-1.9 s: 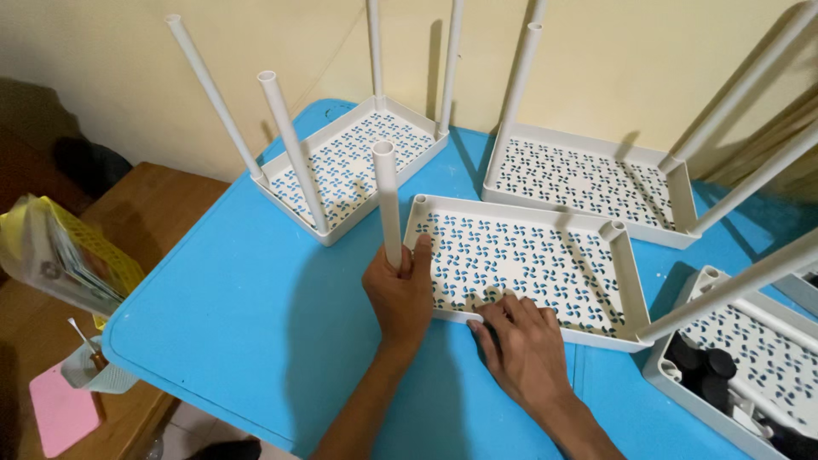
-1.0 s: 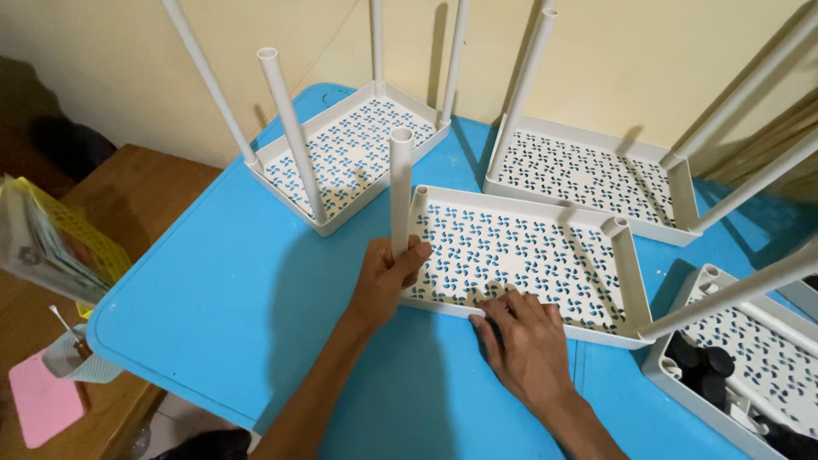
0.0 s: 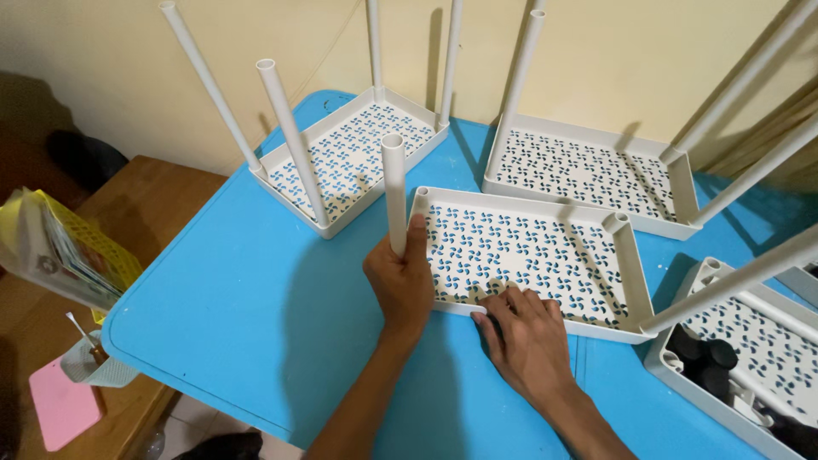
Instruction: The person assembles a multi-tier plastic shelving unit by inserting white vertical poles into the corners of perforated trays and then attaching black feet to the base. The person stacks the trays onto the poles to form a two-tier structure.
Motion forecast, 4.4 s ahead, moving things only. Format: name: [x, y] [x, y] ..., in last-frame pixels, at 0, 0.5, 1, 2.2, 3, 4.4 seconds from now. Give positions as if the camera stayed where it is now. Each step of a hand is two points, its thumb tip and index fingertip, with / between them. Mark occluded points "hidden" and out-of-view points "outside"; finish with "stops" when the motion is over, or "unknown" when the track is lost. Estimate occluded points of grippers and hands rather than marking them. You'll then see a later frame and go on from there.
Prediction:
left hand: [418, 217]/[421, 261] [420, 232]/[407, 270] [418, 232]/[419, 260] [425, 224]/[422, 268] [434, 242]/[413, 231] [436, 240]/[418, 274]

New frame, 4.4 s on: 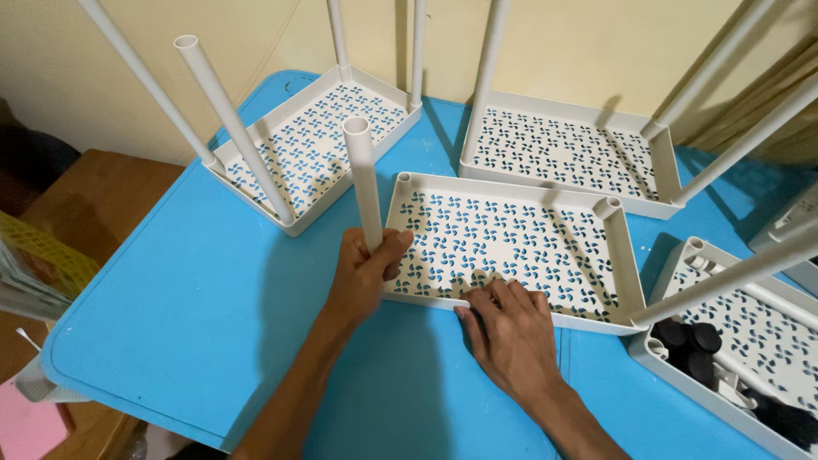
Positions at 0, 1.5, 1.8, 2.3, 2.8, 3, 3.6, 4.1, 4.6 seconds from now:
left hand: [407, 235]/[388, 273] [400, 205]/[403, 255] [410, 228]/[381, 264] [402, 221]/[399, 247] [413, 222]/[395, 241] [401, 208]/[389, 261] [399, 207]/[398, 259] [407, 224]/[384, 263] [399, 229]/[407, 224]

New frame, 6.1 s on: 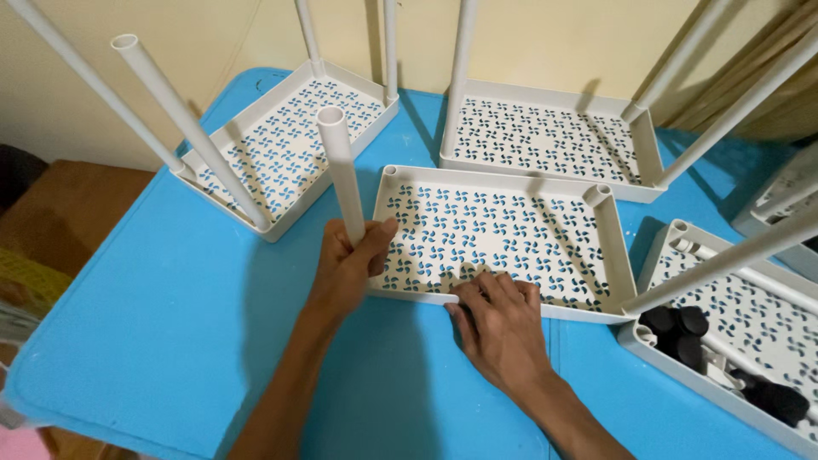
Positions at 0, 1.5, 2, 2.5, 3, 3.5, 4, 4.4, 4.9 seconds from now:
left hand: [391, 224]/[376, 266] [389, 201]/[392, 250] [396, 220]/[379, 262] [393, 226]/[362, 209] [396, 196]/[381, 250] [395, 214]/[369, 253] [396, 225]/[378, 217] [385, 199]/[395, 242] [387, 197]/[388, 249]

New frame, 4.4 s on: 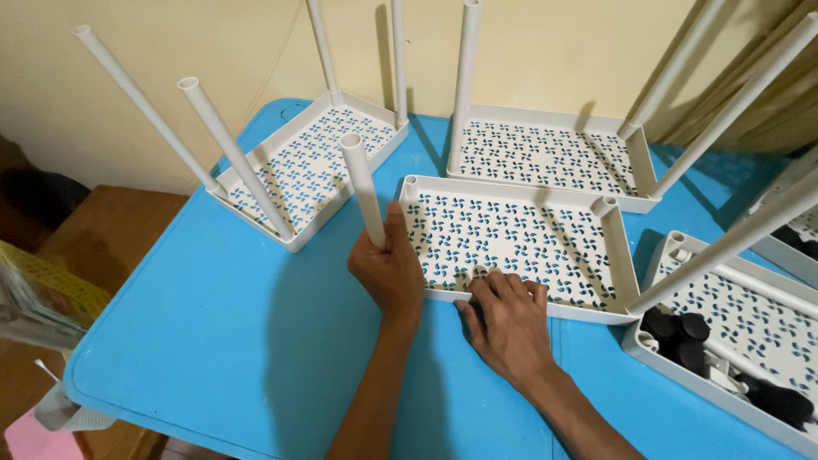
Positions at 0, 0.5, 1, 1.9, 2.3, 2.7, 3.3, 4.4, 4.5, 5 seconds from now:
white perforated tray: [513, 248] [509, 245] [508, 243] [505, 249] [497, 258] [483, 268] [452, 294] [437, 292] [443, 297] [461, 309]
white plastic pole: [369, 211] [367, 203] [363, 205] [354, 217] [354, 232] [349, 264] [346, 324] [512, 323] [534, 326] [582, 332]
left hand: [393, 206]/[403, 246] [395, 204]/[396, 252] [401, 214]/[395, 256] [384, 238]/[383, 267] [320, 243]/[379, 259] [368, 242]/[363, 231] [364, 260]/[364, 241] [360, 310]/[342, 270] [370, 323]/[351, 274] [394, 346]/[385, 296]
right hand: [461, 303]/[472, 295] [461, 302]/[471, 292] [461, 305]/[472, 293] [461, 313]/[472, 305] [462, 328]/[471, 310] [453, 354]/[468, 320] [458, 379]/[467, 348] [561, 269]/[548, 282] [581, 267]/[558, 278] [646, 328]/[601, 329]

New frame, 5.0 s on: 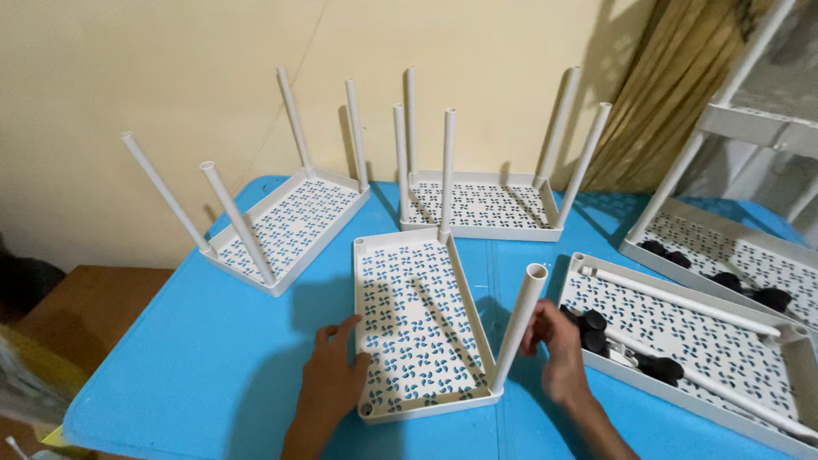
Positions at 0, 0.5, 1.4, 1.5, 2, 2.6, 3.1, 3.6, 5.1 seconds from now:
white perforated tray: [417, 322] [409, 316] [431, 296] [434, 290] [442, 278] [442, 278] [434, 282] [425, 286] [421, 286]
white plastic pole: [515, 333] [526, 295] [542, 217] [538, 206] [519, 174] [500, 171] stops
white plastic pole: [695, 377] [695, 377] [695, 377] [695, 377] [687, 382] [670, 294] [611, 252] [591, 247] [565, 248]
left hand: [364, 357]/[355, 317] [370, 363]/[361, 331] [454, 363]/[441, 341] [463, 357]/[449, 337] [495, 320]/[477, 310] [496, 324]/[481, 313] [488, 322]/[475, 311] [485, 325]/[473, 315] [490, 316]/[479, 295]
right hand: [542, 310]/[520, 321] [491, 343]/[499, 334] [585, 302]/[584, 291] [619, 316]/[621, 305] [649, 357]/[655, 354] [669, 267]/[662, 250] [613, 220]/[597, 242] [572, 218]/[569, 243] [530, 239]/[535, 270]

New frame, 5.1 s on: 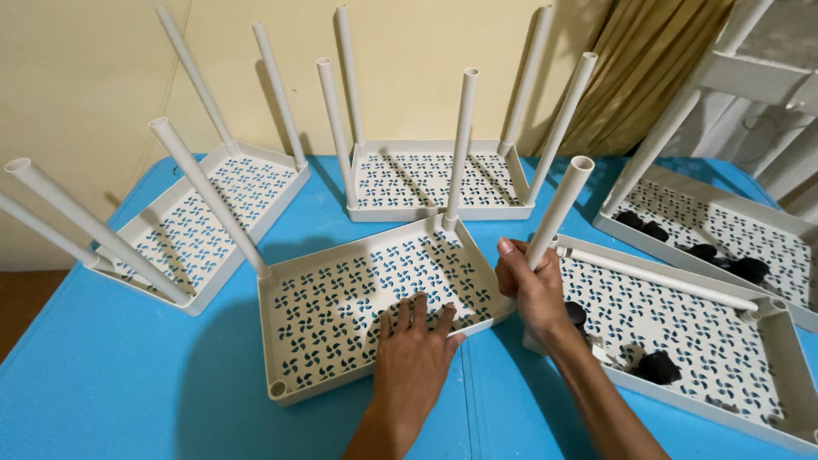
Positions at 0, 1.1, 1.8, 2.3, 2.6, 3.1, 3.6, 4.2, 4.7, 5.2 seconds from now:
left hand: [462, 336]/[447, 308] [468, 333]/[447, 287] stops
right hand: [505, 242]/[513, 280] [507, 247]/[507, 262] [505, 246]/[534, 272] [499, 248]/[504, 270] [508, 243]/[505, 270] [508, 251]/[532, 278] [514, 251]/[508, 255] [504, 247]/[524, 277] [516, 248]/[510, 269] [509, 237]/[508, 267]

